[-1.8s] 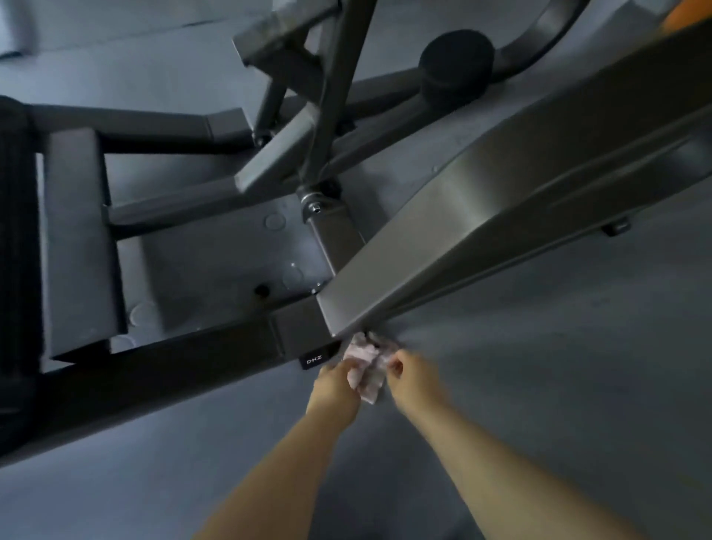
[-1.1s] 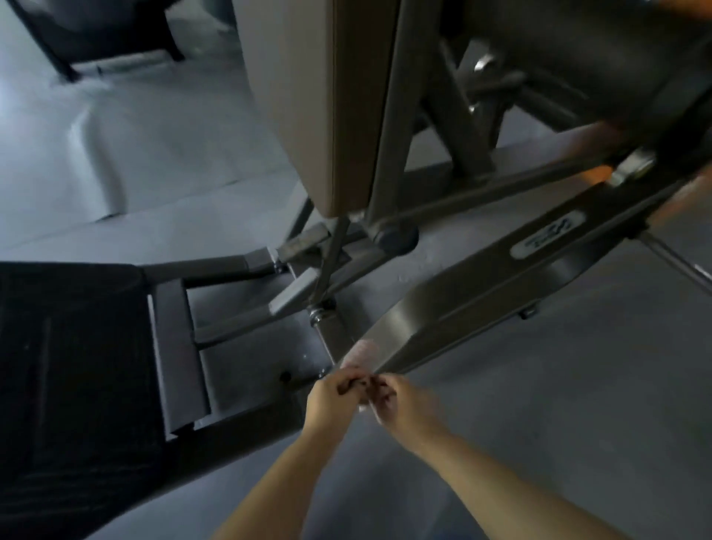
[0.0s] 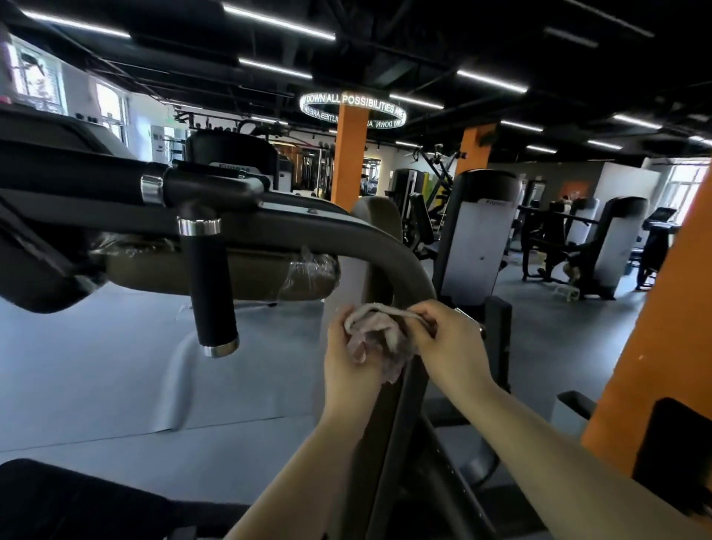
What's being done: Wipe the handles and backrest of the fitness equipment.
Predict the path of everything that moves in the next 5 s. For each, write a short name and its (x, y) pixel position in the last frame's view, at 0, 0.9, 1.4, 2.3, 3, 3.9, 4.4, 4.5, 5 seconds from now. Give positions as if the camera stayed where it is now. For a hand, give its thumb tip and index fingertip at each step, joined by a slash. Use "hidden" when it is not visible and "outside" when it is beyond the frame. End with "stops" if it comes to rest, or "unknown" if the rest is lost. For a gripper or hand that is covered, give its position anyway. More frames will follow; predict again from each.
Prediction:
pale pink cleaning cloth: (380, 336) (382, 289) (387, 316) (367, 277) (377, 298) (393, 292) (374, 260) (377, 258) (391, 283)
left hand: (386, 337)/(360, 302) (422, 303)/(389, 268) (411, 335)/(412, 311) (385, 270)/(381, 257) (412, 281)/(382, 261) (440, 297)/(403, 283) (393, 255)/(351, 250) (396, 249)/(351, 249) (423, 282)/(393, 271)
right hand: (403, 317)/(398, 314) (410, 287)/(413, 253) (430, 310)/(433, 280) (423, 313)/(432, 284) (429, 317)/(433, 286) (437, 297)/(429, 274) (434, 266)/(416, 247) (437, 268)/(417, 248) (445, 290)/(432, 274)

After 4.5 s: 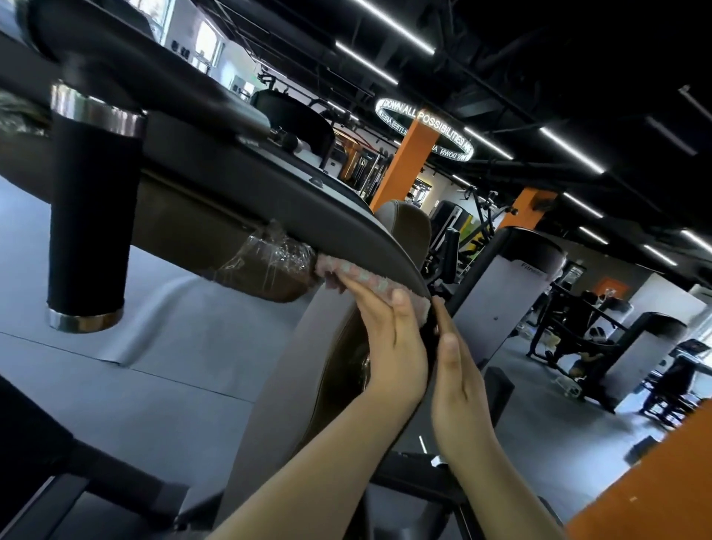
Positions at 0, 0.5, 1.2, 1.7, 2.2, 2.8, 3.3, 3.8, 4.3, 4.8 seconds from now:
pale pink cleaning cloth: (373, 285) (382, 321) (374, 410) (432, 306) (370, 232) (412, 302) (410, 398) (364, 410) (392, 396) (390, 472)
left hand: (406, 282)/(346, 258) (426, 339)/(393, 306) (380, 492)/(382, 420) (413, 363)/(419, 322) (387, 182)/(385, 174) (431, 232)/(441, 215) (405, 336)/(425, 325) (406, 334)/(427, 322) (393, 356)/(422, 340) (335, 484)/(382, 456)
right hand: (455, 336)/(436, 293) (452, 367)/(442, 333) (444, 437)/(421, 407) (439, 379)/(457, 333) (372, 234)/(380, 192) (409, 232)/(392, 232) (412, 376)/(431, 353) (338, 457)/(335, 413) (348, 426)/(364, 381) (320, 456)/(386, 450)

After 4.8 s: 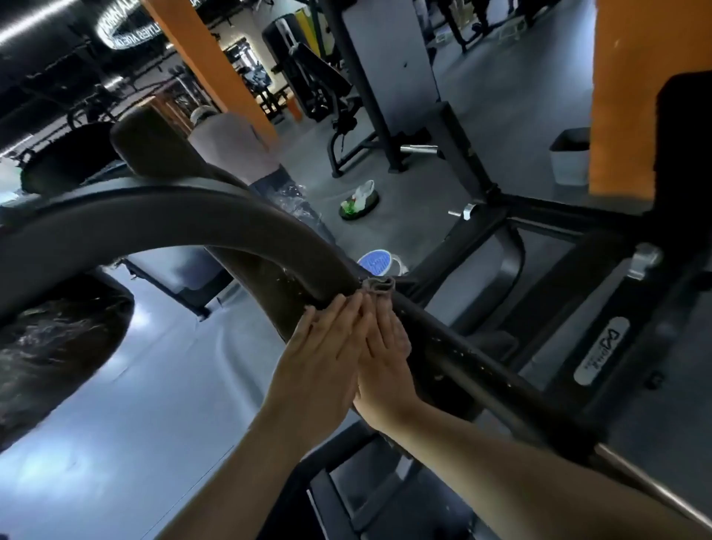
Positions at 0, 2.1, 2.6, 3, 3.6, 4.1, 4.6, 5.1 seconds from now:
pale pink cleaning cloth: (382, 303) (427, 421) (391, 352) (322, 250) (312, 237) (389, 317) (363, 285) hidden
left hand: (353, 360)/(360, 305) (369, 447)/(388, 404) (364, 401)/(376, 353) (327, 312)/(336, 255) (284, 269)/(293, 227) (352, 366)/(350, 332) (398, 352)/(404, 297) unknown
right hand: (335, 353)/(356, 300) (445, 386)/(434, 393) (369, 368)/(389, 330) (340, 263)/(317, 224) (288, 199)/(267, 222) (364, 267)/(343, 305) (357, 239)/(336, 280) unknown

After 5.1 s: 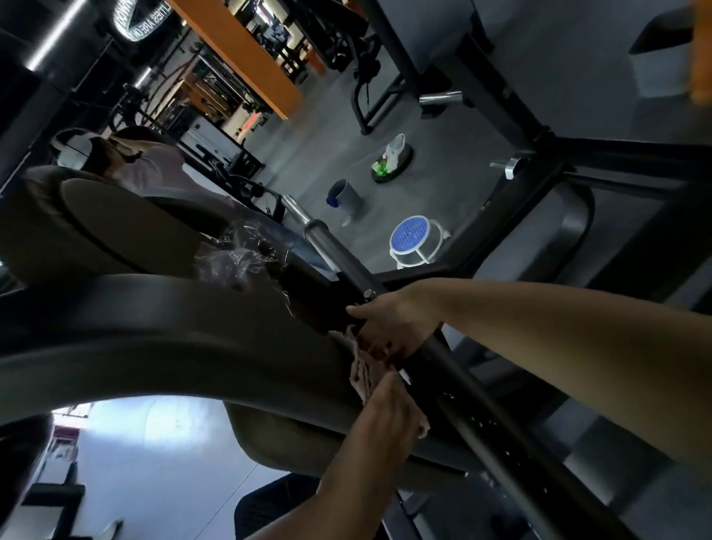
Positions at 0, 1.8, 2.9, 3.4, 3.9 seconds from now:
pale pink cleaning cloth: hidden hidden hidden (375, 360) (365, 347)

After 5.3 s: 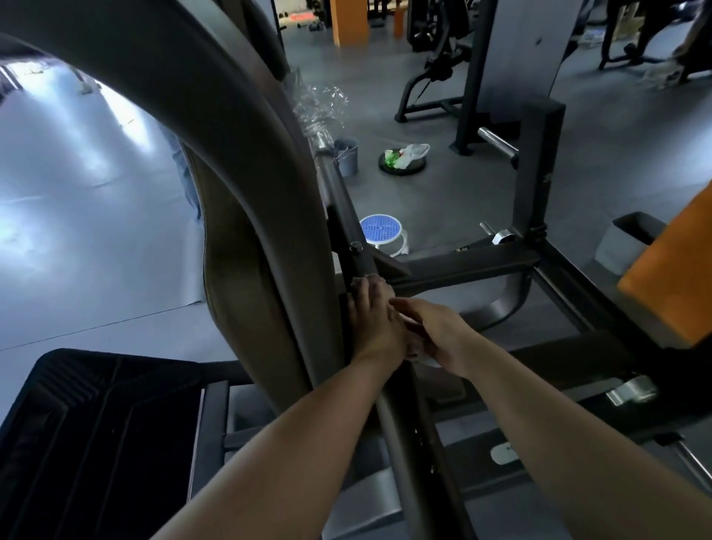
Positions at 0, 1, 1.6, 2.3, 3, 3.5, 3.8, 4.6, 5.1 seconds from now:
pale pink cleaning cloth: (376, 301) (363, 272) (394, 337) (403, 390) (422, 440) (428, 467) outside outside outside
left hand: (390, 305)/(376, 273) (381, 272)/(335, 262) (404, 344)/(368, 299) (428, 399)/(378, 345) (467, 505)/(395, 397) (450, 496)/(397, 437) outside/(411, 510) outside outside
right hand: (395, 304)/(384, 306) (419, 341)/(410, 347) (445, 407)/(419, 410) outside/(453, 515) outside/(466, 522) outside outside outside outside

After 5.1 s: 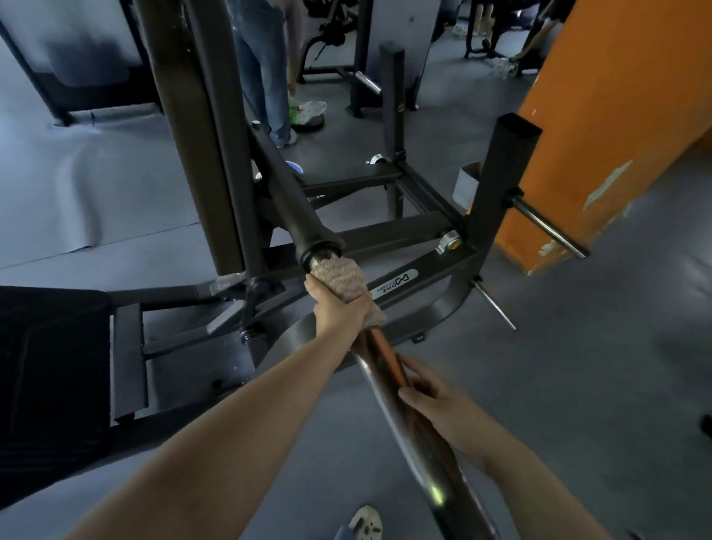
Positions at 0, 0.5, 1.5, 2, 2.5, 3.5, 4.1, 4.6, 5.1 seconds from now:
pale pink cleaning cloth: (345, 285) (392, 367) (460, 494) (453, 463) (427, 433) (394, 396) (342, 297) (318, 265) (329, 290)
left hand: (371, 295)/(306, 273) (423, 383)/(348, 338) outside/(429, 462) (482, 505)/(425, 426) (439, 407)/(401, 409) (375, 384)/(386, 372) (325, 293)/(322, 295) (343, 299)/(334, 294) (320, 285)/(318, 294)
right hand: (396, 387)/(388, 352) (430, 479)/(422, 432) outside/(463, 509) (508, 509)/(492, 420) (459, 483)/(434, 444) (378, 432)/(386, 361) (337, 297)/(337, 313) (307, 280)/(319, 253) (312, 297)/(312, 307)

